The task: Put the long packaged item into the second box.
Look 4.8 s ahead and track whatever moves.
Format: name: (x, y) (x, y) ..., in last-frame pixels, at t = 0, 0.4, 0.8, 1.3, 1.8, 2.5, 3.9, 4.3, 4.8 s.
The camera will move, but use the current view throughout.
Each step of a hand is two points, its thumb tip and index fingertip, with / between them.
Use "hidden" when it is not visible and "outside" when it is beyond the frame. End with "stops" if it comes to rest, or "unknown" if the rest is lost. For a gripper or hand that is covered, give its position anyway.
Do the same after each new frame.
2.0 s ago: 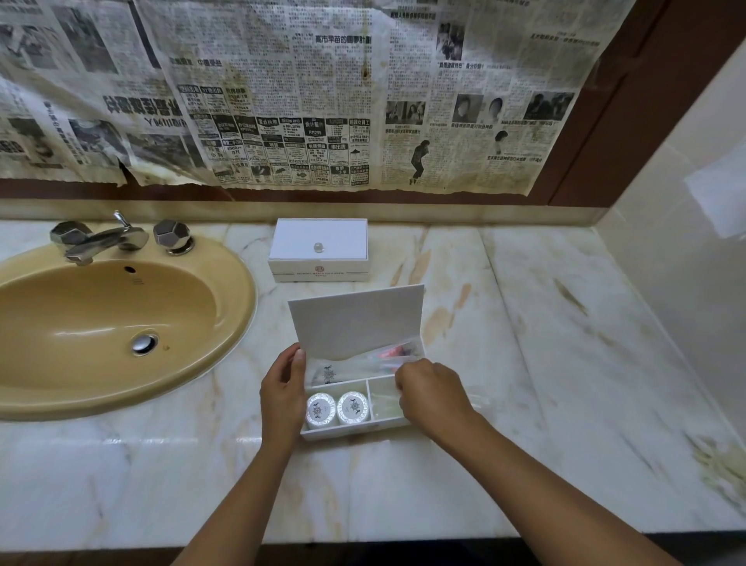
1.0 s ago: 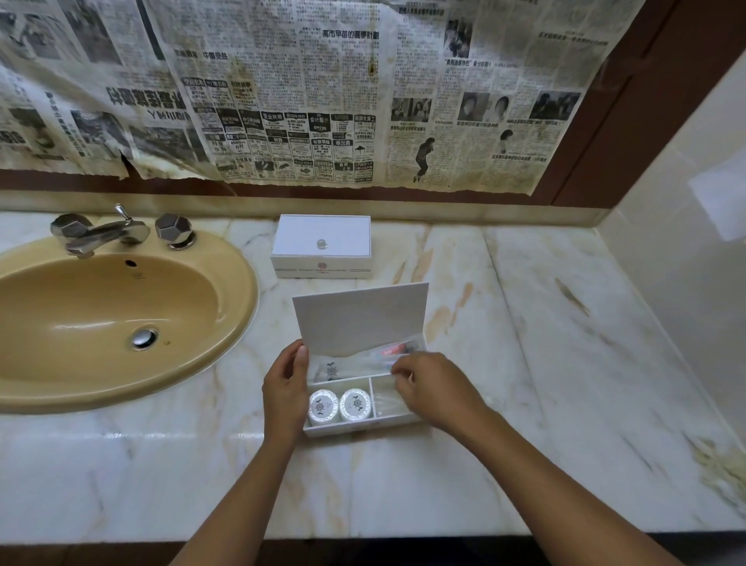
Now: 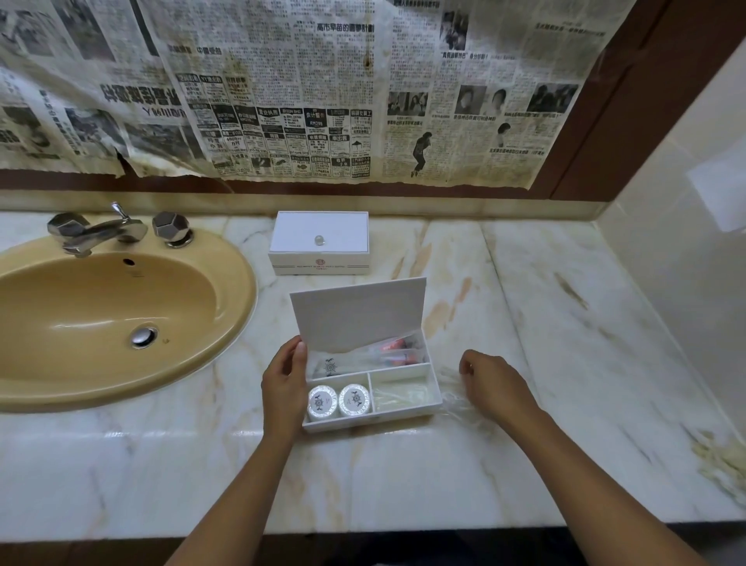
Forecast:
small clear toiletry packet: (452, 380) (422, 355) (387, 391) (383, 392) (401, 391) (401, 391) hidden hidden hidden
small clear toiletry packet: hidden hidden hidden hidden (452, 400) (452, 393) (385, 389) (379, 391) hidden
right hand: (483, 377)/(467, 378) (434, 346)/(425, 352) (411, 395)/(396, 389) (401, 387)/(388, 397) (454, 408)/(451, 386) (459, 393)/(474, 406) (401, 383)/(396, 393) (388, 388)/(396, 406) (321, 376)/(321, 364)

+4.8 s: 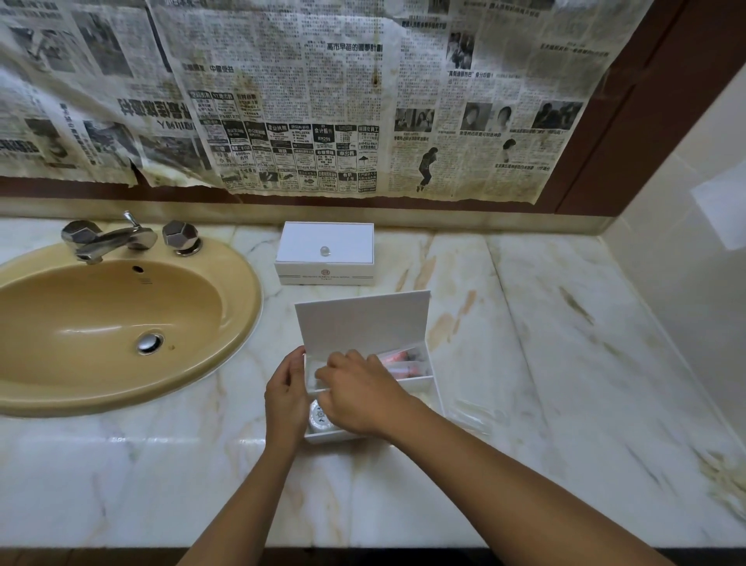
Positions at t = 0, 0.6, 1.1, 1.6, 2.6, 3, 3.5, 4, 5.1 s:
small clear toiletry packet: hidden hidden hidden hidden hidden hidden (464, 396) (407, 364) (406, 384)
right hand: (323, 388)/(324, 376) (323, 383)/(337, 366) (351, 369)/(376, 360) (374, 341)/(381, 321) (401, 337)/(399, 316) (470, 373)/(459, 361) (494, 396)/(474, 395) (420, 356)/(412, 355) (417, 363)/(411, 363)

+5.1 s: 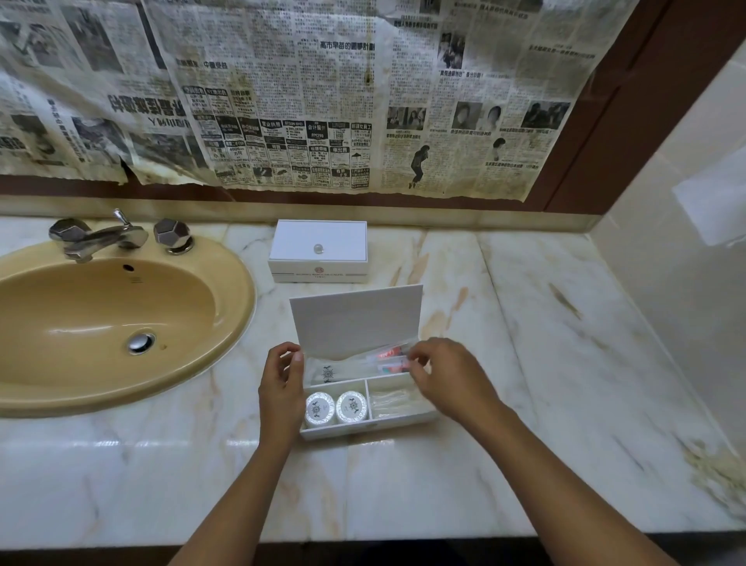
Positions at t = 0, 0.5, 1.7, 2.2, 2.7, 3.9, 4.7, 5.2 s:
small clear toiletry packet: (400, 378) (397, 399) hidden hidden hidden hidden hidden hidden
small clear toiletry packet: hidden (449, 408) (443, 378) (383, 394) (379, 400) (398, 400) hidden hidden
right hand: (411, 357)/(405, 357) (469, 413)/(454, 398) (460, 377)/(462, 398) (405, 392)/(393, 392) (383, 401)/(390, 402) (464, 402)/(451, 392) (403, 397)/(394, 390) (406, 400)/(397, 405)

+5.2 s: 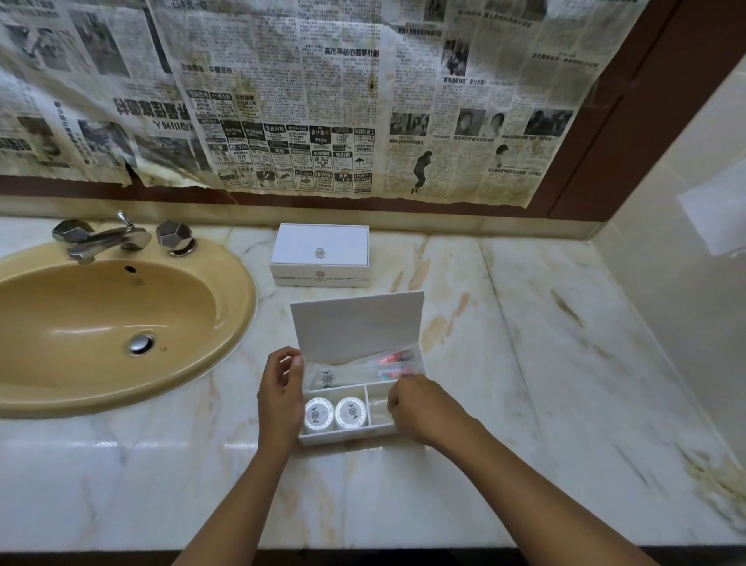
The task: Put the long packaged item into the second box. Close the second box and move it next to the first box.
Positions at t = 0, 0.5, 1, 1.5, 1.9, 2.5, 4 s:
white hinged amenity box: (362, 387) (364, 387) (363, 388) (363, 387) (363, 387) (359, 397) (400, 358)
left hand: (299, 358)/(303, 355) (299, 359)/(303, 355) (299, 358)/(302, 354) (299, 358)/(302, 355) (298, 357)/(302, 354) (285, 360)/(299, 356) (346, 339)/(343, 326)
right hand: (406, 407)/(397, 411) (448, 420)/(441, 400) (469, 390)/(455, 392) (399, 404)/(384, 402) (383, 392)/(388, 408) (370, 352)/(352, 355) (441, 337)/(465, 316)

